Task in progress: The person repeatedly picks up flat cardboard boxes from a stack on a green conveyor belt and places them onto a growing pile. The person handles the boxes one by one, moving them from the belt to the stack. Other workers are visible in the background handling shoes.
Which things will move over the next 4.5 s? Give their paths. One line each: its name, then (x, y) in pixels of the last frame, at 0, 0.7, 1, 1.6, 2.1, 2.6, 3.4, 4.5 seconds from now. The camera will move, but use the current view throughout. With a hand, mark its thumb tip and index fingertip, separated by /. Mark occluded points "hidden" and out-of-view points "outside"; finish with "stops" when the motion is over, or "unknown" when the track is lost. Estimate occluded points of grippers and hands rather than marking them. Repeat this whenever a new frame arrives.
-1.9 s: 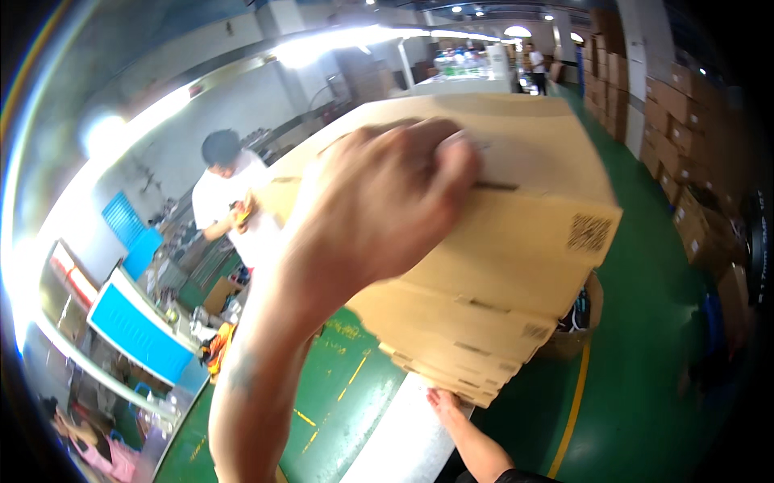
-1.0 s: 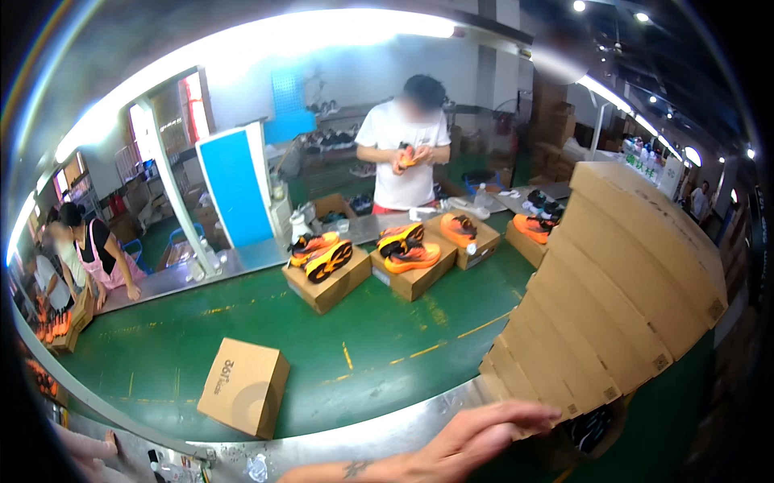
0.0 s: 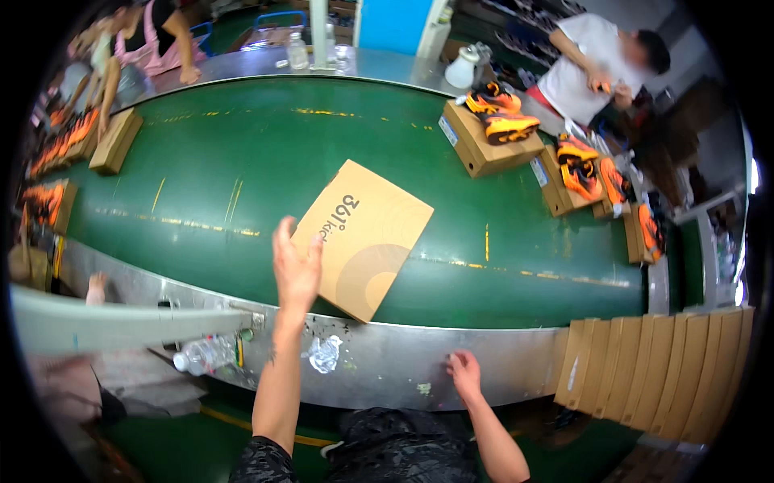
brown 361° kids shoebox: (360, 239) (427, 231) (518, 282) (506, 367) (513, 367) (538, 371) (551, 362) hidden
left hand: (319, 232)/(292, 216) (349, 223)/(368, 228) (414, 243)/(436, 252) (454, 379)/(444, 363) (390, 386)/(386, 378) (377, 378)/(373, 370) (348, 411)/(341, 407) (340, 407)/(337, 402)
right hand: (452, 358)/(452, 353) (476, 269)/(467, 255) (574, 279)/(565, 269) (479, 370)/(502, 355) (487, 367)/(508, 357) (501, 370)/(522, 357) (459, 412)/(458, 400) (444, 372)/(446, 360)

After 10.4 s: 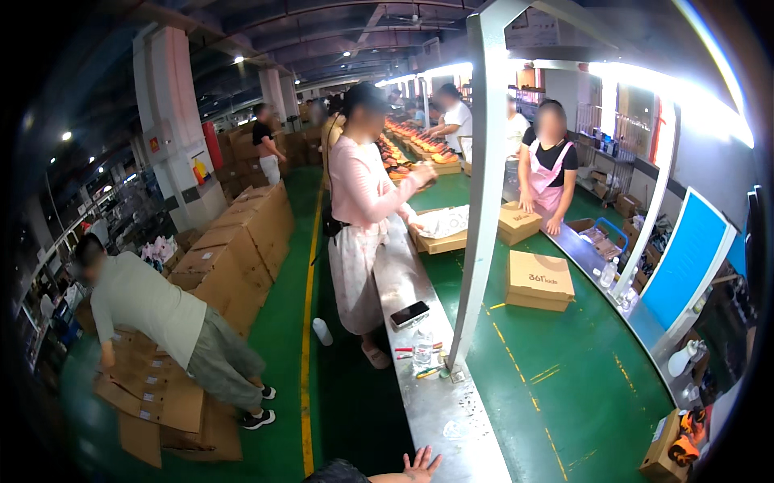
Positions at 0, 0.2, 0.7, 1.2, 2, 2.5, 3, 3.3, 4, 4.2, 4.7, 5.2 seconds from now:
brown 361° kids shoebox: (538, 281) (538, 281) (538, 281) (538, 281) (538, 281) (640, 442) hidden hidden hidden hidden hidden hidden
brown 361° kids shoebox: (518, 222) (518, 222) (518, 222) (518, 222) (518, 222) (518, 222) (518, 222) (518, 222) (518, 222) (518, 222) (631, 369) (654, 352)
left hand: outside/(439, 458) outside/(440, 457) outside/(438, 458) outside/(429, 454) (547, 409)/(561, 387) (537, 458)/(529, 459) (592, 445)/(595, 461) outside outside outside/(545, 474) (544, 449)/(576, 444) (547, 422)/(544, 418)
right hand: outside outside outside outside (525, 465)/(518, 464) outside unknown

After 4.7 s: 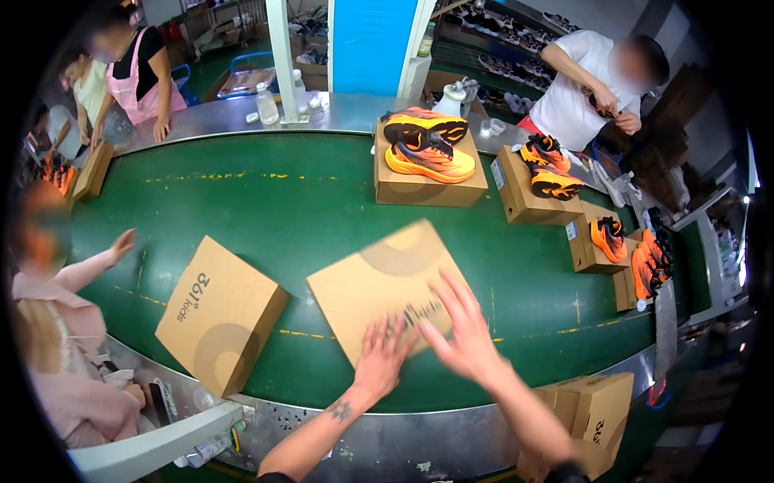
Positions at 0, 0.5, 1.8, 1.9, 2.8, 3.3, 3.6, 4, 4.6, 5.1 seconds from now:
brown 361° kids shoebox: (387, 293) (400, 319) (606, 431) (606, 429) (589, 447) stops
brown 361° kids shoebox: (220, 316) (220, 316) (220, 316) (220, 316) (280, 304) (403, 303) (421, 308) (508, 444) (653, 441) (630, 445)
left hand: (392, 359)/(416, 325) (357, 347)/(351, 330) (590, 466)/(576, 445) (591, 469)/(581, 440) (347, 323)/(321, 291) (360, 310)/(354, 301) (365, 312)/(373, 310) (323, 406)/(364, 391) outside/(629, 463) outside
right hand: (429, 325)/(441, 290) (457, 330)/(456, 323) (614, 463)/(609, 445) (617, 461)/(608, 444) (430, 456)/(432, 447) (457, 337)/(441, 330) (500, 341)/(480, 331) outside/(606, 425) unknown

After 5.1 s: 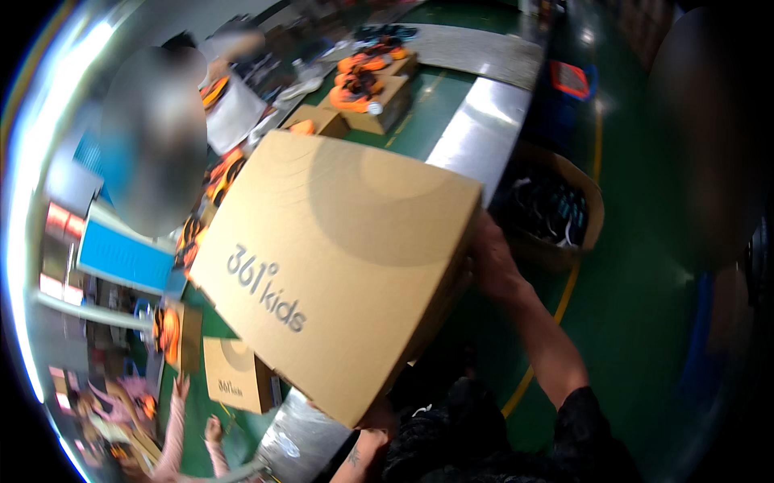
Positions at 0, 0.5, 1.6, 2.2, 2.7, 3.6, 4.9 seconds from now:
brown 361° kids shoebox: (336, 268) (258, 315) stops
brown 361° kids shoebox: (239, 374) (239, 374) (182, 389) (118, 347) (384, 232) (331, 226) (285, 229)
left hand: (331, 393)/(277, 369) (291, 373)/(262, 387) (237, 415)/(236, 397) (169, 418)/(155, 386) (381, 357)/(327, 334) (421, 331)/(411, 324) (369, 448)/(383, 448)
right hand: (473, 225)/(454, 207) (488, 352)/(483, 343) (200, 382)/(196, 359) outside/(122, 411) (478, 167)/(451, 139) (479, 224)/(460, 235) (464, 376)/(466, 375)

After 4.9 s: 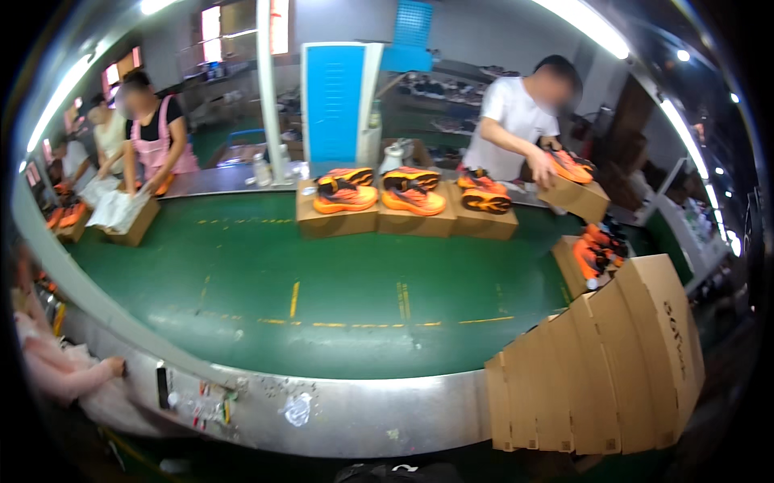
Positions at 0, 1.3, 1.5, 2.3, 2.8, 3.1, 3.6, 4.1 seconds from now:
left hand: (334, 481)/outside (320, 471)/(317, 475) (327, 435)/(313, 425) (349, 435)/(317, 400) (349, 398)/(327, 373) (520, 356)/(520, 302) (679, 380)/(681, 341) (697, 355)/(696, 331)
right hand: outside (452, 482)/(457, 477) (437, 445)/(455, 436) (395, 424)/(427, 409) (404, 409)/(422, 402) (421, 383)/(423, 384) (450, 373)/(446, 369) (493, 380)/(493, 377)

